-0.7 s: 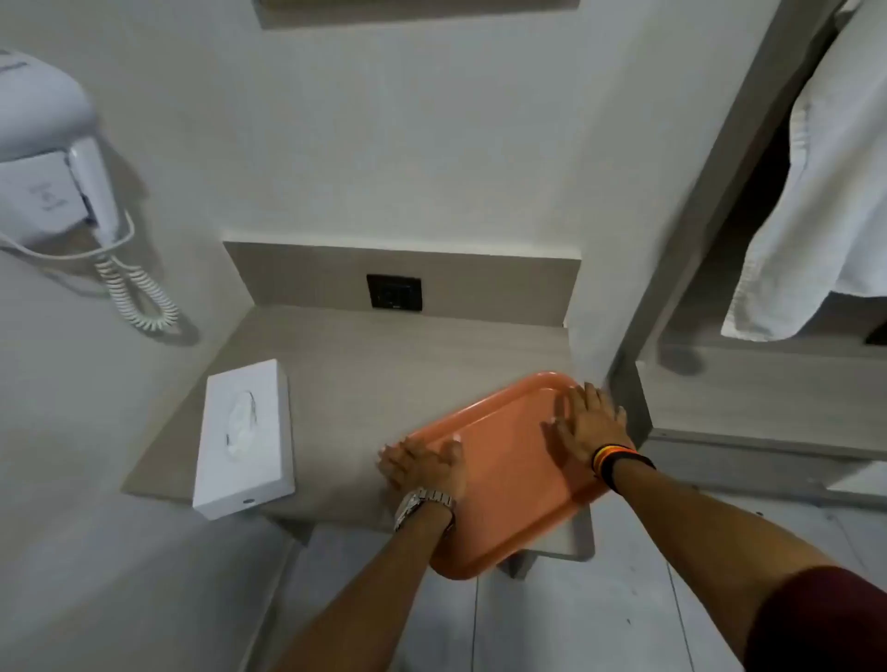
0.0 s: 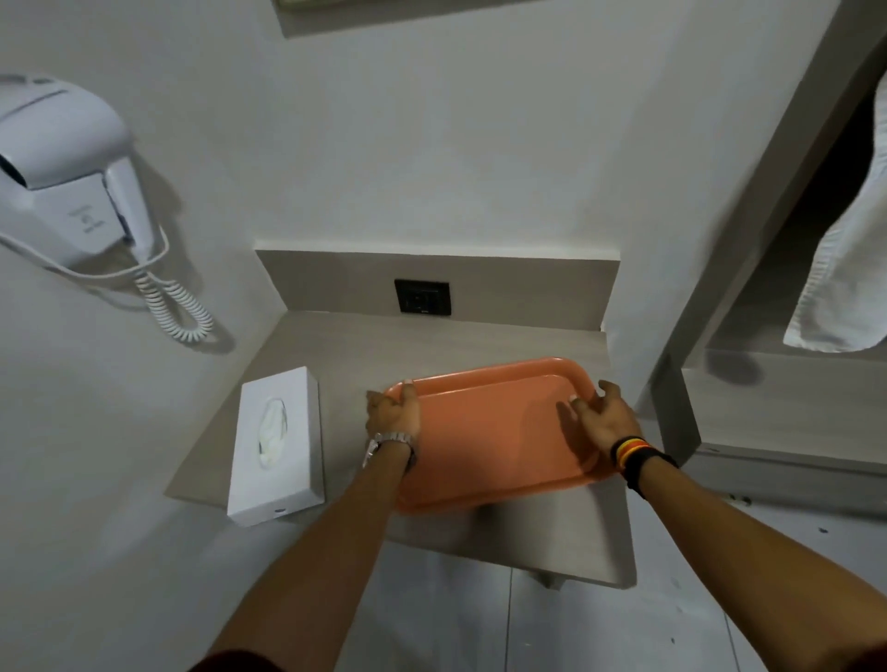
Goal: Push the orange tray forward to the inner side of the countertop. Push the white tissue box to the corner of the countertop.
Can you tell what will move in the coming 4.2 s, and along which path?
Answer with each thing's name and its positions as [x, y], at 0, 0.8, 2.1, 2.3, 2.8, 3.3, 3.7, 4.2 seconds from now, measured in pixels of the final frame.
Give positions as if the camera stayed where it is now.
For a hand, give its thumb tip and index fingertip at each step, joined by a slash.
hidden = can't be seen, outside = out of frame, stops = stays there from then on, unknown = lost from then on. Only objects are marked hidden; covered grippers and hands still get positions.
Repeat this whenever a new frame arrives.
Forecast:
orange tray: [496, 434] [453, 388] [448, 363] stops
white tissue box: [274, 443] [274, 443] [274, 443] [274, 443] [278, 444] [264, 412] [261, 366] [254, 367]
left hand: [405, 381]/[366, 392] [393, 359]/[370, 351] [362, 403]/[335, 375] [294, 408]/[261, 388] [232, 467]/[223, 468] [226, 424]/[243, 433] [232, 368]/[243, 385] [259, 414]/[236, 394]
right hand: [571, 398]/[601, 384] [523, 395]/[547, 387] [443, 417]/[464, 384] [368, 411]/[385, 376] [283, 461]/[308, 437] [251, 419]/[281, 401] [249, 363]/[276, 358] [286, 424]/[306, 396]

